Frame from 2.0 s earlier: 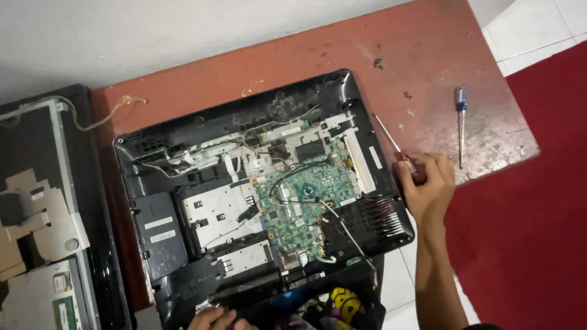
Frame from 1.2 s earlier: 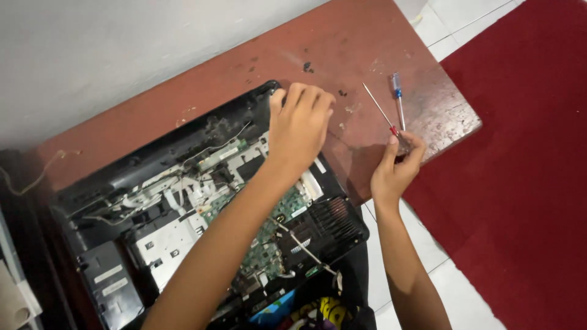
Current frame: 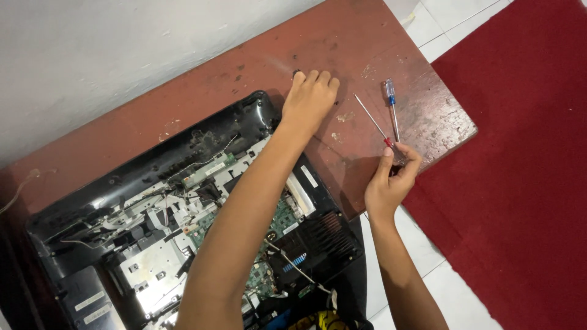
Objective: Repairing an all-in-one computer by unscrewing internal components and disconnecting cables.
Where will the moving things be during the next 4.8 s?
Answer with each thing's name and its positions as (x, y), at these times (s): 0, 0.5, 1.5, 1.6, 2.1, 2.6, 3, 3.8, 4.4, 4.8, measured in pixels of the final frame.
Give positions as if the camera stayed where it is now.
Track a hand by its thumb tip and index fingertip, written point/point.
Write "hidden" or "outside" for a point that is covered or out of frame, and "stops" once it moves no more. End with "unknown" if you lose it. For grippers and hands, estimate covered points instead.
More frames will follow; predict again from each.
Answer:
red-handled screwdriver: (383, 136) (382, 137) (385, 143) (386, 191) outside outside outside outside (279, 281) (186, 168)
small black screw: hidden hidden hidden hidden outside outside outside outside (168, 281) (164, 211)
left hand: (328, 88)/(329, 91) (330, 94)/(328, 94) outside outside outside outside outside outside outside (214, 230)/(162, 195)
right hand: (391, 150)/(400, 147) (390, 151)/(397, 148) (391, 155)/(400, 154) (385, 184)/(395, 183) outside outside outside outside (300, 267)/(293, 281) (182, 152)/(190, 144)

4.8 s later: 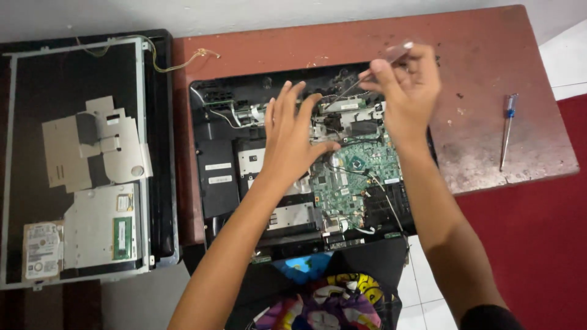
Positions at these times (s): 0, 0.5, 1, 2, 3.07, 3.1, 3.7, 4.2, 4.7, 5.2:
red-handled screwdriver: (371, 74) (355, 73) (350, 76) (347, 78) (338, 83) (338, 84) (330, 88) (330, 83) (334, 80) (335, 79)
left hand: (341, 146)/(319, 97) (338, 136)/(321, 101) stops
right hand: (379, 59)/(392, 53) (354, 67)/(365, 63) (347, 69)/(359, 63) (342, 76)/(352, 68) (338, 83)/(347, 58) (337, 83)/(345, 58) (326, 87)/(324, 68) (323, 86)/(326, 67) (325, 81)/(318, 58) (330, 77)/(323, 53)

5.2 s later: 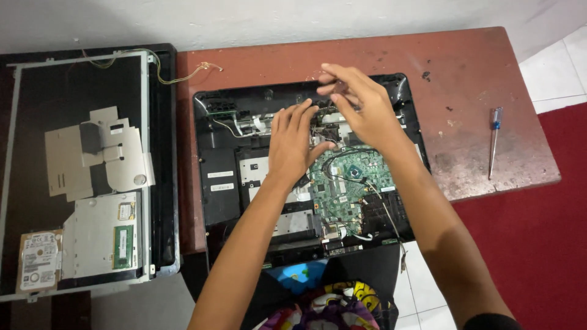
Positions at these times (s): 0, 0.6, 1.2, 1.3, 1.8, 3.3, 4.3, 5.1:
red-handled screwdriver: (333, 95) (331, 96) (331, 94) (332, 98) (331, 98) (324, 97) (495, 122) (488, 143)
left hand: (334, 146)/(317, 108) (333, 146)/(316, 109) (333, 147)/(315, 110) (332, 148)/(315, 110) (332, 148)/(314, 110) (330, 146)/(313, 111) (343, 133)/(331, 109) (436, 117)/(443, 110)
right hand: (327, 94)/(321, 71) (328, 94)/(321, 69) (327, 95)/(331, 71) (321, 98)/(334, 75) (322, 100)/(331, 77) (315, 99)/(312, 80) (516, 130)/(525, 134) (509, 155)/(520, 156)

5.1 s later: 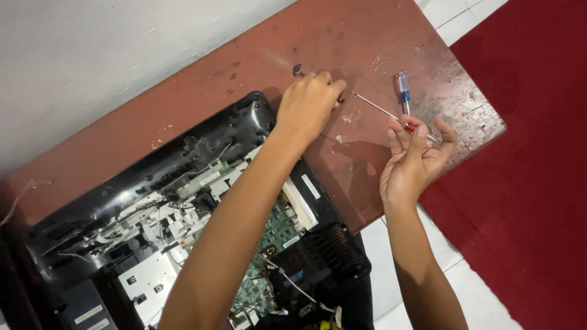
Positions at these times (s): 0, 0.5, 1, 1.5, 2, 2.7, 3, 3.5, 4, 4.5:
red-handled screwdriver: (398, 120) (398, 119) (399, 115) (400, 116) (404, 108) (325, 294) outside outside outside outside
left hand: (333, 105)/(338, 94) (332, 98)/(332, 90) (334, 110)/(340, 95) (341, 106)/(345, 96) (286, 237)/(284, 248) outside outside outside outside outside
right hand: (424, 129)/(440, 124) (424, 128)/(439, 122) (426, 127)/(441, 121) (426, 126)/(441, 120) (423, 119)/(437, 119) (349, 295)/(367, 274) outside outside outside outside

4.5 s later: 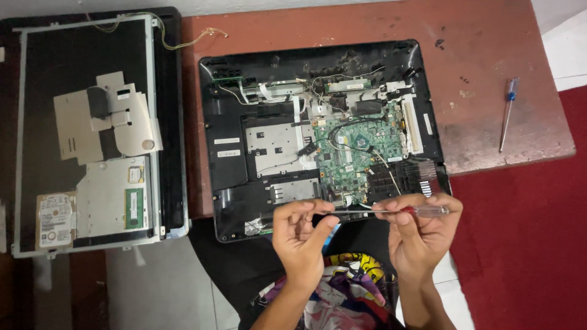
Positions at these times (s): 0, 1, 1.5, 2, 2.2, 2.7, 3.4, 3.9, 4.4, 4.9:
red-handled screwdriver: (393, 211) (417, 43) (418, 49) (411, 53) (410, 53) (404, 58) (403, 61) (399, 63) (397, 63) (393, 47)
small black screw: (323, 214) (378, 65) (381, 62) (378, 62) hidden hidden hidden hidden hidden hidden
left hand: (334, 218)/(309, 209) (378, 96)/(369, 67) (375, 93)/(367, 71) (376, 94)/(367, 72) (376, 95)/(369, 72) (373, 101)/(370, 75) stops
right hand: (402, 213)/(431, 204) (414, 36)/(442, 9) (415, 48)/(454, 16) (409, 52)/(443, 22) (408, 54)/(440, 23) (404, 56)/(433, 28) (400, 60)/(427, 33) (397, 62)/(418, 37) (393, 61)/(410, 41) (387, 48)/(397, 18)

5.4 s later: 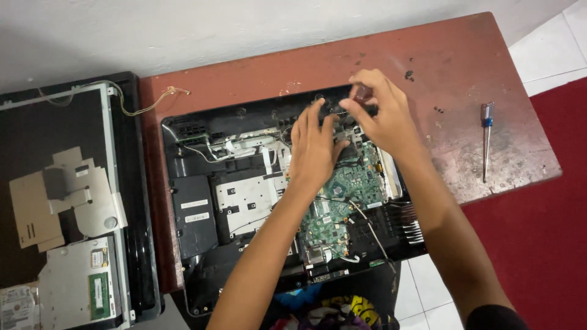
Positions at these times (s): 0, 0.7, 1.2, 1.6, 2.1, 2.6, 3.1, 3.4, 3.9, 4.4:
right hand: (344, 99)/(351, 80) (351, 103)/(355, 80) (351, 97)/(360, 73) (352, 99)/(352, 78) (348, 103)/(349, 77) (350, 99)/(359, 72) (349, 101)/(354, 81) stops

